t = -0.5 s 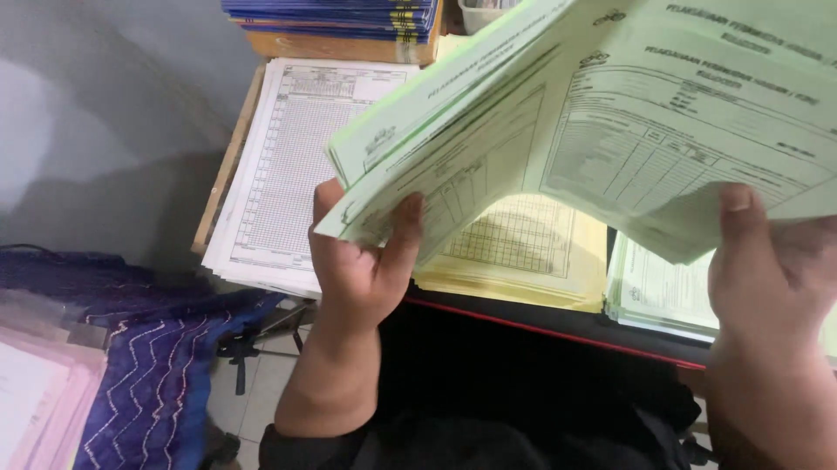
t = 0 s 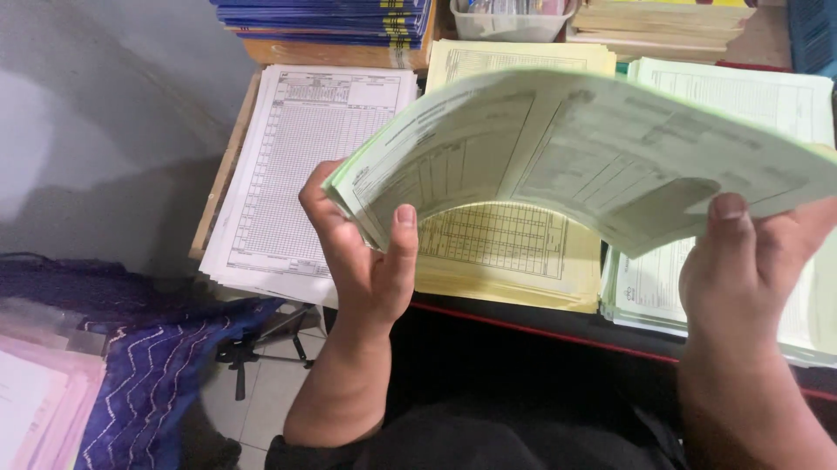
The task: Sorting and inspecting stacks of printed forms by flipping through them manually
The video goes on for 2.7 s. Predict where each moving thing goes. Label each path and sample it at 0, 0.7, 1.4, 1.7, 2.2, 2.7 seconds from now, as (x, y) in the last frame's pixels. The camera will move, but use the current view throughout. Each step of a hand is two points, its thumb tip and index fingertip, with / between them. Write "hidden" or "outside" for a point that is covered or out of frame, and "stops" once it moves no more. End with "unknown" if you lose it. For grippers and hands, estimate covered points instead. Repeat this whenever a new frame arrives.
bundle of green printed forms: (536, 137) (536, 135) (517, 149) (435, 201) (437, 201) (442, 200)
single green printed form: (667, 268) (667, 268) (667, 268) (667, 268) (727, 185) (727, 185)
left hand: (404, 214)/(353, 170) (413, 189)/(353, 147) (379, 168)/(366, 135) (333, 198)/(327, 167) (341, 205)/(337, 172) (345, 201)/(340, 173)
right hand: (736, 193)/(820, 141) (689, 182)/(767, 125) (696, 185)/(736, 141) (641, 277)/(635, 266) (628, 318)/(614, 305) (657, 301)/(659, 283)

